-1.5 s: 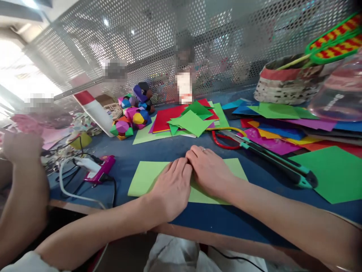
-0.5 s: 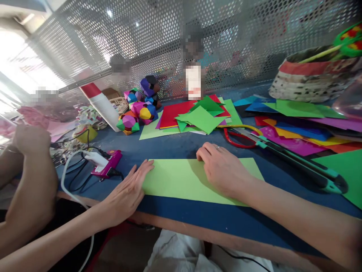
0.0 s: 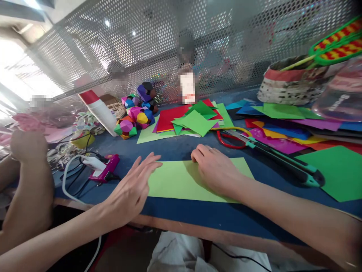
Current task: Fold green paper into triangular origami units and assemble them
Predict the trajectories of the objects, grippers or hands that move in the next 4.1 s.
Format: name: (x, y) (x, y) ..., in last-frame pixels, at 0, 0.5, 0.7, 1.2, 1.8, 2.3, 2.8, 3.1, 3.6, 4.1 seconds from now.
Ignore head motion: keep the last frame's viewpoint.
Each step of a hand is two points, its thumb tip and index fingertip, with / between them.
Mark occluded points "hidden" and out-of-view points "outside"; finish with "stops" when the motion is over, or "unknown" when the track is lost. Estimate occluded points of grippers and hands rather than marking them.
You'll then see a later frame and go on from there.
long folded light green paper: (191, 180) (186, 180) (182, 182) stops
scissors with red and yellow handles: (242, 139) (242, 139) (242, 139) (242, 139) (232, 138) (238, 141) (197, 164) (204, 135) (201, 134) hidden
small light green paper square: (196, 123) (196, 123) (196, 123) (196, 123) (196, 123) (198, 135) (186, 145) (198, 146) (198, 151) (192, 124)
left hand: (145, 182)/(163, 168) (182, 174)/(191, 172) (181, 175)/(191, 174) (178, 179)/(192, 174) (177, 180)/(191, 174) (176, 188)/(189, 175) (177, 199)/(189, 174) stops
right hand: (204, 164)/(196, 163) (202, 164)/(197, 162) (201, 161)/(197, 160) (247, 147)/(248, 136) (231, 139)/(230, 132) (229, 148)/(227, 143) (179, 162)/(188, 158) (196, 144)/(199, 133) (187, 141)/(194, 133) unknown

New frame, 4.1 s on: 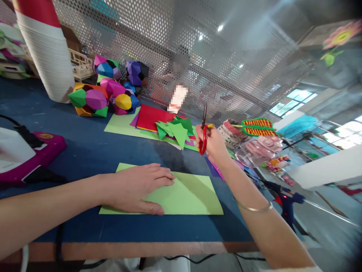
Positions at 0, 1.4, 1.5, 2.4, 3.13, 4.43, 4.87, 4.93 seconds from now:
scissors with red and yellow handles: hidden (217, 199) (224, 199) (179, 197) (242, 205) (185, 194) (165, 195) (162, 195)
left hand: (164, 214)/(175, 184) (161, 215)/(175, 185) (161, 214)/(176, 185) (158, 211)/(172, 186) (158, 207)/(178, 185) (159, 189)/(173, 185) (150, 186)/(170, 183) (149, 184)/(169, 182)

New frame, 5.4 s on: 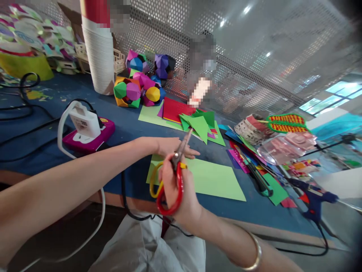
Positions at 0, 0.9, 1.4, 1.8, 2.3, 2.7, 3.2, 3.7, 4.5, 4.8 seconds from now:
scissors with red and yellow handles: (172, 174) (166, 173) (163, 172) (167, 174) (228, 176) (246, 181) (254, 179) (225, 160) (217, 141) (217, 141)
black and teal utility knife: (257, 177) (257, 177) (257, 177) (257, 177) (257, 177) (257, 177) (257, 177) (257, 174) (255, 169) (254, 171)
left hand: (181, 163)/(198, 156) (183, 163)/(199, 158) (184, 164)/(196, 159) (184, 164)/(197, 158) (185, 160)/(199, 156) (182, 158)/(197, 156) (187, 160)/(201, 157) (202, 192)/(205, 157) (213, 173)/(209, 161) (211, 182)/(210, 158)

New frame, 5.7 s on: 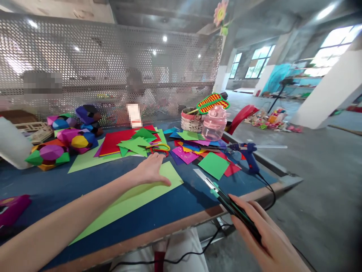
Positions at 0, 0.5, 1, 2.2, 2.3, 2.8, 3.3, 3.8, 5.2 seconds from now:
long folded light green paper: (129, 195) (134, 193) (139, 193) (141, 207) (143, 206) (141, 204) (142, 207) (150, 192) hidden
black and teal utility knife: (232, 206) (232, 207) (228, 208) (229, 214) (230, 215) (230, 216) (230, 222) (233, 223) (226, 224)
left hand: (170, 183)/(165, 158) (173, 163)/(172, 161) (175, 170)/(174, 173) (169, 244)/(177, 179) (169, 243)/(178, 178) (168, 242)/(185, 184) (175, 206)/(186, 185) (187, 171)/(185, 176) unknown
right hand: (236, 217)/(229, 198) (236, 221)/(229, 199) (233, 223)/(224, 201) (233, 230)/(225, 205) (234, 231)/(226, 205) (235, 232)/(226, 208) (236, 239)/(224, 213) (242, 235)/(224, 212) (244, 255)/(216, 216)

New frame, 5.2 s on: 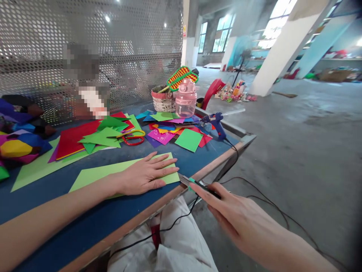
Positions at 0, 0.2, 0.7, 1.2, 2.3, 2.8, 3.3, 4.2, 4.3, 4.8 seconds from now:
black and teal utility knife: (201, 187) (203, 194) (204, 198) (203, 197) (204, 199) (202, 199) (204, 201) (205, 202) (205, 206) (202, 209)
right hand: (217, 206)/(193, 184) (211, 204)/(190, 183) (210, 207)/(192, 190) (209, 206)/(191, 188) (211, 210)/(198, 201) (211, 208)/(192, 193) (211, 212)/(213, 216) (210, 213)/(195, 188) (210, 214)/(195, 190) (209, 216)/(193, 192)

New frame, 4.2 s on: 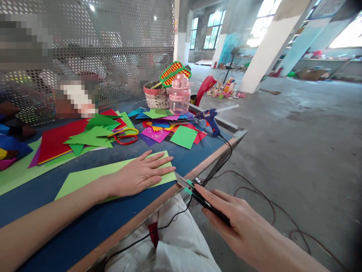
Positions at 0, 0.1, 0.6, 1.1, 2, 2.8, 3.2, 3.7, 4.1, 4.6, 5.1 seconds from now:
long folded light green paper: (120, 178) (120, 178) (120, 178) (121, 182) (110, 204) (109, 205) (108, 206) (107, 206) stops
black and teal utility knife: (203, 199) (203, 203) (200, 206) (201, 200) (203, 196) (198, 204) (192, 212) (185, 217) (180, 223) (176, 235) (163, 236)
right hand: (208, 210)/(192, 186) (208, 211)/(193, 188) (208, 213)/(190, 190) (206, 205)/(189, 186) (212, 202)/(193, 185) (206, 211)/(187, 190) (202, 220)/(181, 195) (195, 228)/(176, 204) (192, 238)/(172, 211) (187, 247)/(166, 218) (177, 251)/(156, 220)

